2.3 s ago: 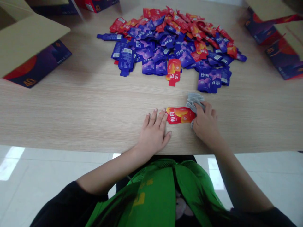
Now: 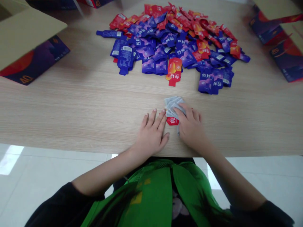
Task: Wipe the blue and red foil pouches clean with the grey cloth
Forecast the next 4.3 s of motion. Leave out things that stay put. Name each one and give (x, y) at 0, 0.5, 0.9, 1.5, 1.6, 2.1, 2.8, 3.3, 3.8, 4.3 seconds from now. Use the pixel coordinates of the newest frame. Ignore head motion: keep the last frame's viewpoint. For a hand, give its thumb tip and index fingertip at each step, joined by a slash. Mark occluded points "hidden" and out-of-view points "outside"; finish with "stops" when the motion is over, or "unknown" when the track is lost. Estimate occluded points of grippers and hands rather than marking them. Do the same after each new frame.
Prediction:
grey cloth: (175, 107) (193, 101) (170, 104) (177, 100) (160, 103) (194, 104) (179, 106) (192, 106) (191, 110) (163, 111)
red foil pouch: (174, 120) (178, 117) (169, 118) (174, 117) (191, 116) (180, 117) (176, 117) (180, 118) (179, 117) (191, 115)
right hand: (180, 122)/(173, 110) (196, 111)/(188, 97) (172, 115)/(168, 104) (182, 111)/(172, 97) (167, 112)/(160, 102) (196, 116)/(192, 102) (185, 118)/(179, 106) (196, 116)/(186, 102) (196, 123)/(189, 111) (171, 121)/(162, 111)

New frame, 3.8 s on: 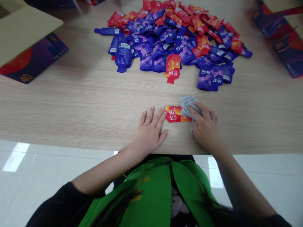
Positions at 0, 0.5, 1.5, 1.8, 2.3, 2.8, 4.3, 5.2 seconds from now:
grey cloth: (190, 108) (162, 109) (190, 111) (191, 115) (156, 71) (179, 77) (175, 97) (163, 97)
red foil pouch: (178, 114) (190, 112) (177, 114) (173, 112) (137, 67) (143, 64) stops
red foil pouch: (173, 67) (173, 67) (173, 67) (173, 67) (173, 67) (175, 55) (169, 106) (162, 111)
left hand: (167, 131)/(166, 113) (167, 132)/(163, 117) (167, 130)/(166, 112) (168, 130)/(169, 112) (151, 81)/(146, 67) (170, 68)/(170, 63) (168, 110)/(164, 102) (160, 120)/(161, 108)
right hand: (196, 121)/(188, 109) (170, 119)/(161, 108) (196, 124)/(186, 112) (197, 125)/(187, 114) (159, 81)/(153, 72) (183, 84)/(176, 74) (174, 108)/(172, 97) (165, 108)/(160, 94)

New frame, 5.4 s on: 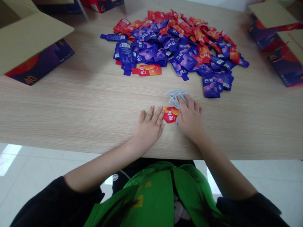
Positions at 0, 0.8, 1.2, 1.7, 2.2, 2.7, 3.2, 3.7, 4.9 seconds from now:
grey cloth: (178, 101) (187, 102) (165, 104) (189, 101) (160, 104) (189, 102) (166, 102) (198, 100) (165, 100)
red foil pouch: (172, 115) (175, 118) (165, 119) (175, 117) (188, 112) (176, 113) (168, 116) (177, 113) (167, 114)
left hand: (162, 125)/(164, 112) (164, 133)/(163, 117) (163, 133)/(163, 118) (164, 133)/(163, 117) (165, 132)/(164, 116) stops
right hand: (180, 112)/(178, 98) (191, 110)/(183, 96) (168, 116)/(163, 104) (193, 111)/(185, 94) (167, 114)/(161, 104) (192, 111)/(187, 98) (169, 115)/(164, 103) (200, 108)/(196, 95) (169, 111)/(163, 100)

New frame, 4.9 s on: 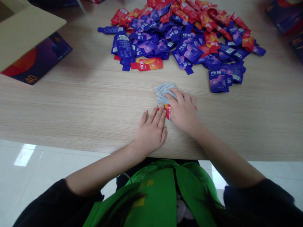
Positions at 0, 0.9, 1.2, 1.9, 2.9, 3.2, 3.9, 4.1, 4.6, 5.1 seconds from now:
grey cloth: (167, 96) (179, 96) (196, 98) (194, 99) (194, 97) (166, 100) (164, 97) (176, 98) (182, 88) (194, 98)
red foil pouch: (168, 112) (174, 111) (178, 110) (178, 110) (178, 110) (193, 105) (193, 106) (171, 111) (176, 109) (178, 108)
right hand: (170, 108)/(164, 97) (185, 108)/(179, 96) (201, 105)/(193, 89) (198, 111)/(194, 97) (199, 105)/(190, 92) (170, 111)/(163, 99) (161, 111)/(161, 98) (179, 111)/(176, 98) (187, 102)/(180, 87) (196, 110)/(192, 96)

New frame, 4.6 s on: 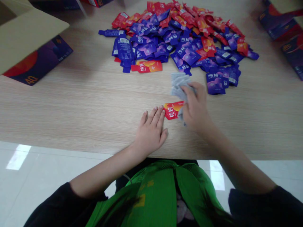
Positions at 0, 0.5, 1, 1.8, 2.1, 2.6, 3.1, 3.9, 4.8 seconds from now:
grey cloth: (181, 90) (193, 99) (162, 101) (162, 103) (192, 99) (189, 104) (196, 99) (160, 102) (170, 97)
red foil pouch: (175, 110) (177, 110) (189, 108) (190, 107) (178, 110) (176, 110) (180, 120) (189, 118) (170, 117)
left hand: (166, 129)/(164, 112) (166, 130)/(165, 112) (167, 130)/(164, 113) (166, 129)/(164, 113) (165, 129)/(165, 112) (171, 117)/(169, 102) (169, 116)/(174, 113) (164, 131)/(164, 116) (162, 133)/(161, 115)
right hand: (186, 104)/(179, 89) (195, 111)/(191, 98) (167, 111)/(160, 98) (170, 113)/(162, 102) (193, 112)/(190, 98) (193, 111)/(186, 99) (198, 112)/(193, 95) (168, 113)/(160, 101) (177, 109)/(165, 95)

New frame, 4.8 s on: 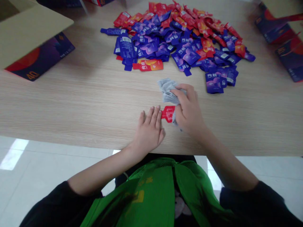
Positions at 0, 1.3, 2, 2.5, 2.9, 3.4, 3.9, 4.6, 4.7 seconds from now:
grey cloth: (170, 94) (186, 99) (193, 99) (177, 102) (192, 95) (182, 100) (170, 96) (197, 101) (188, 99)
red foil pouch: (170, 114) (177, 113) (179, 114) (174, 115) (178, 114) (176, 114) (170, 114) (180, 113) (178, 113)
left hand: (162, 129)/(162, 112) (167, 132)/(161, 112) (168, 131)/(165, 113) (167, 129)/(165, 113) stops
right hand: (177, 106)/(166, 93) (189, 109)/(184, 97) (198, 106)/(191, 94) (182, 112)/(176, 102) (194, 105)/(187, 92) (186, 112)/(181, 100) (178, 107)/(168, 96) (202, 107)/(194, 96) (191, 107)/(183, 96)

